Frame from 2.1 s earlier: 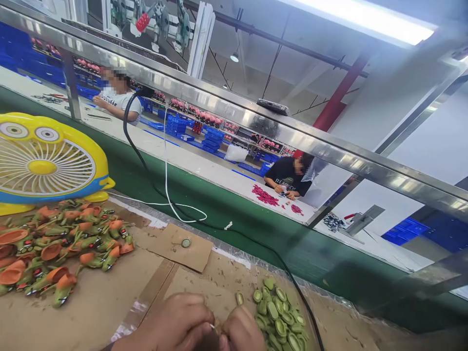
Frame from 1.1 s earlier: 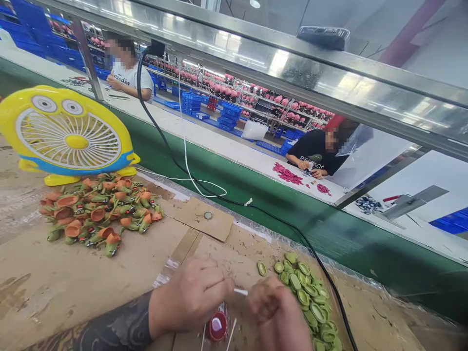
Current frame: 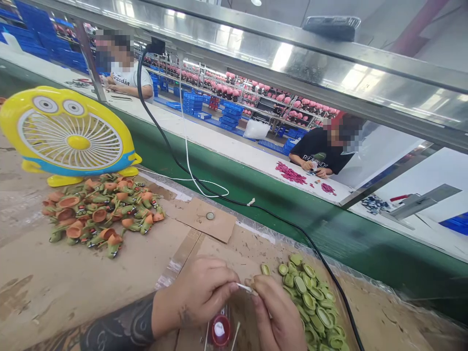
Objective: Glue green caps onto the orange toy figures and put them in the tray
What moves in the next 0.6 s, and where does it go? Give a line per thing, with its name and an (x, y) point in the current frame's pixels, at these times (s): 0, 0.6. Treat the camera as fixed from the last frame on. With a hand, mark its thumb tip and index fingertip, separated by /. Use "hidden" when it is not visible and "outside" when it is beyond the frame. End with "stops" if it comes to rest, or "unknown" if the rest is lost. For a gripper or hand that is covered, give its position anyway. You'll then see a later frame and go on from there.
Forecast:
left hand: (237, 282)/(237, 290) (241, 293)/(234, 311)

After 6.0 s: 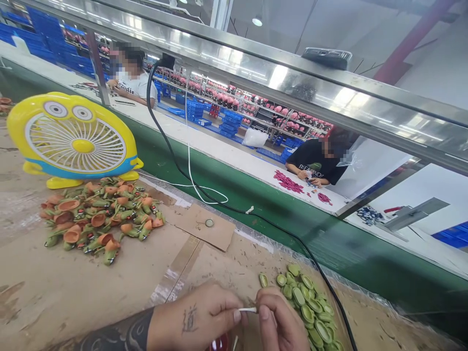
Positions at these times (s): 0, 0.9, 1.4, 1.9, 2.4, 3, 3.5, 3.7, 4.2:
white cotton swab: (247, 310) (245, 307) (245, 304) (245, 298) (245, 296) (245, 300) (244, 300) (244, 300) (247, 309)
left hand: (249, 314)/(239, 341) (245, 312)/(230, 336) (237, 311)/(229, 327) (229, 309)/(238, 310) (226, 302)/(235, 306) (232, 302)/(239, 308) (233, 299)/(235, 312) (234, 299)/(237, 309) (237, 318)/(242, 313)
right hand: (263, 305)/(258, 320) (259, 309)/(263, 312) (258, 304)/(255, 299) (255, 299)/(252, 293) (256, 305)/(247, 287) (258, 306)/(248, 294) (259, 307)/(251, 299) (257, 306)/(251, 299) (256, 310)/(248, 308)

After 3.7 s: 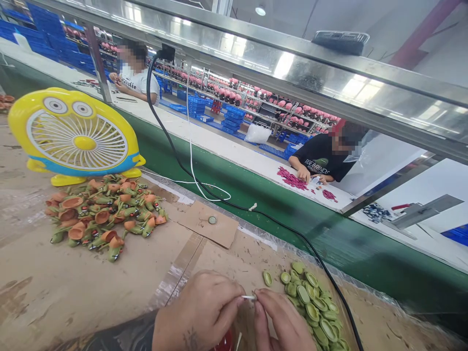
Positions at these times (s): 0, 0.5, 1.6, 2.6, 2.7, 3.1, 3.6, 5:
white cotton swab: (248, 297) (252, 307) (249, 293) (245, 281) (232, 255) (249, 278) (287, 324) (240, 296)
left hand: (238, 297)/(241, 306) (241, 316)/(246, 311) (240, 290)/(241, 301) (240, 274)/(232, 291) (232, 260)/(221, 277) unknown
right hand: (261, 304)/(255, 297) (260, 307)/(252, 306) (266, 301)/(260, 291) (268, 288)/(261, 287) (264, 284)/(257, 282) (260, 283)/(254, 280) (267, 282)/(262, 278) (255, 303)/(245, 295)

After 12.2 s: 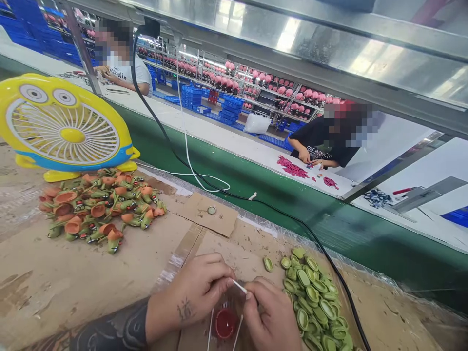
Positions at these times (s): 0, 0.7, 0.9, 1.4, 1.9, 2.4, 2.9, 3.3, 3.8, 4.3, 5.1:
white cotton swab: (239, 286) (237, 278) (237, 277) (228, 269) (225, 274) (226, 273) (226, 277) (226, 282) (226, 285) (224, 282) (234, 290)
left hand: (230, 279)/(233, 289) (228, 275)/(234, 281) (229, 273)/(235, 280) (224, 274)/(225, 277) (223, 277)/(230, 280) (220, 281)/(229, 284) (218, 283)/(228, 286) (217, 281)/(226, 285) (219, 280)/(230, 285) (217, 285)/(229, 288) (239, 294)/(239, 290)
right hand: (250, 294)/(242, 304) (255, 275)/(251, 281) (256, 274)/(253, 280) (252, 283)/(244, 268) (232, 315)/(228, 273) (230, 320)/(228, 275) (226, 322)/(226, 274) (225, 327)/(225, 272) (226, 323)/(225, 272) (224, 325)/(224, 274) (248, 300)/(249, 285)

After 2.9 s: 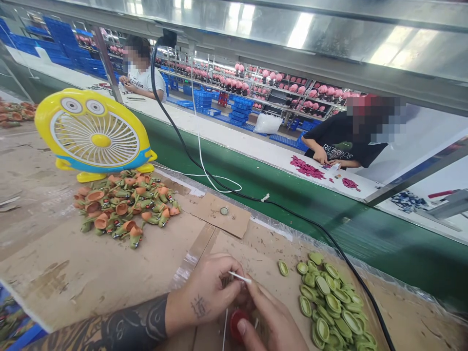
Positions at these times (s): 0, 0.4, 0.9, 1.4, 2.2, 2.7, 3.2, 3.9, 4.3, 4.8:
white cotton swab: (240, 277) (241, 282) (241, 285) (239, 281) (249, 291) (255, 298) (253, 300) (247, 272) (247, 273) (242, 270)
left hand: (232, 282)/(242, 286) (231, 280)/(240, 285) (233, 280)/(245, 285) (231, 284)/(243, 288) (254, 295)/(254, 291) (250, 288)/(251, 301) (245, 287)/(249, 301) (243, 267)/(243, 277) (244, 268)/(242, 278) (241, 265)/(240, 274)
right hand: (241, 322)/(240, 274) (240, 327)/(239, 272) (241, 324)/(239, 272) (239, 325)/(238, 274) (264, 302)/(265, 286) (266, 301)/(265, 284) (264, 300)/(260, 289) (278, 280)/(274, 274) (271, 274)/(264, 279) (282, 253)/(276, 254)

